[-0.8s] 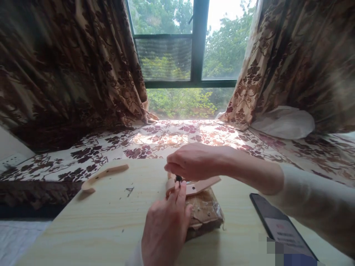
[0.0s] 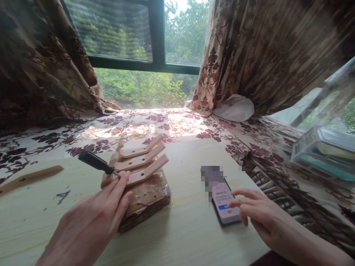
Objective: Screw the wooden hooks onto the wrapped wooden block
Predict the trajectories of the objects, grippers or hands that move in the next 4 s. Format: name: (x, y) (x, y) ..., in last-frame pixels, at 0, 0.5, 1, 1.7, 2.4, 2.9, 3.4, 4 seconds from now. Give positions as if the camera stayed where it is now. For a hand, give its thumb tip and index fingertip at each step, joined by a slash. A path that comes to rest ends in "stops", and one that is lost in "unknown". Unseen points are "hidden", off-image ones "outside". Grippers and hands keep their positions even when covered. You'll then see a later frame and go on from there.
black-handled screwdriver: (100, 164) (100, 167) (90, 171) (115, 163) (114, 163) (114, 165) (112, 167) (111, 171)
left hand: (126, 195)/(126, 172) (125, 195)/(126, 173) (122, 198)/(135, 188) (141, 205)/(138, 184) (138, 209)/(138, 187) (132, 212)/(136, 188) (124, 216)/(135, 188) (121, 219)/(136, 190)
right hand: (253, 216)/(246, 230) (245, 182)/(237, 192) (75, 181)/(95, 173) (113, 166)/(120, 167) (109, 163)/(115, 162) (110, 166)/(116, 166) (109, 167)/(114, 169) (105, 165)/(118, 166)

